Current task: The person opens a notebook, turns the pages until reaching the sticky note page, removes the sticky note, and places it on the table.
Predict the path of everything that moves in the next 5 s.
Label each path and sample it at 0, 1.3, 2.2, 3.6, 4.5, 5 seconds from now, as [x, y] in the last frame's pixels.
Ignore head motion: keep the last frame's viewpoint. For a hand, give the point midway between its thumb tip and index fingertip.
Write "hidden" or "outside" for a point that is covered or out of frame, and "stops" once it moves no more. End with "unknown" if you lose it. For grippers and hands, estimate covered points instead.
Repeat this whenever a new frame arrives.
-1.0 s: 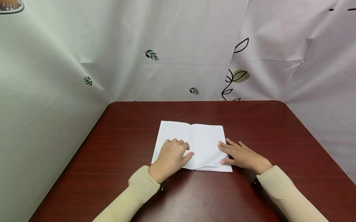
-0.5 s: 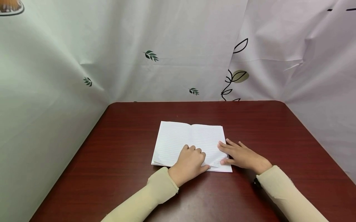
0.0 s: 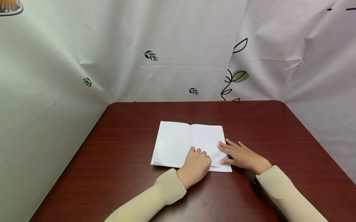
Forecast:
left hand: [205, 166] [203, 165] [197, 161] [165, 141] [153, 155] [152, 156]

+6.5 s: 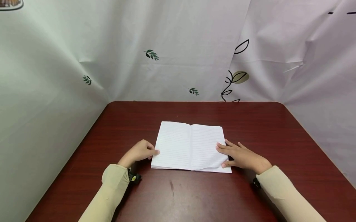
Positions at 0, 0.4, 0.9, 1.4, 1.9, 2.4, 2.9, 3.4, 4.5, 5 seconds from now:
left hand: [152, 156] [158, 147] [199, 160] [205, 167] [204, 164] [196, 161] [180, 153] [158, 152] [152, 162] [152, 163]

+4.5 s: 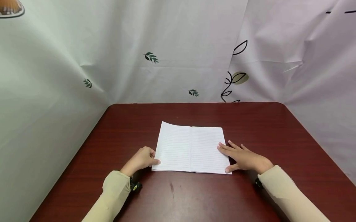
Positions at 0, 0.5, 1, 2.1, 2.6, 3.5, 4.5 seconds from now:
left hand: [152, 164] [152, 164] [152, 163] [200, 164] [216, 172] [209, 168] [200, 160]
right hand: [220, 161] [220, 160] [219, 158] [219, 157] [220, 157] [218, 158] [223, 154]

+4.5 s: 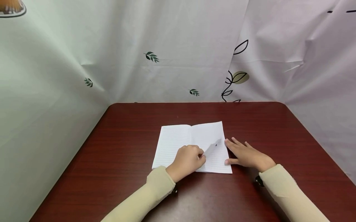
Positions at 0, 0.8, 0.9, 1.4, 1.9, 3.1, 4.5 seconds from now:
left hand: [201, 159] [178, 145] [176, 144] [159, 149] [153, 157] stops

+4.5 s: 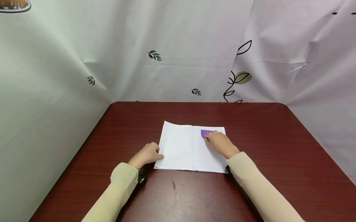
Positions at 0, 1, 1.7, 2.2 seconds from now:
purple sticky note: [207, 134] [216, 131] [229, 129] hidden
right hand: [207, 142] [220, 131] [234, 129] unknown

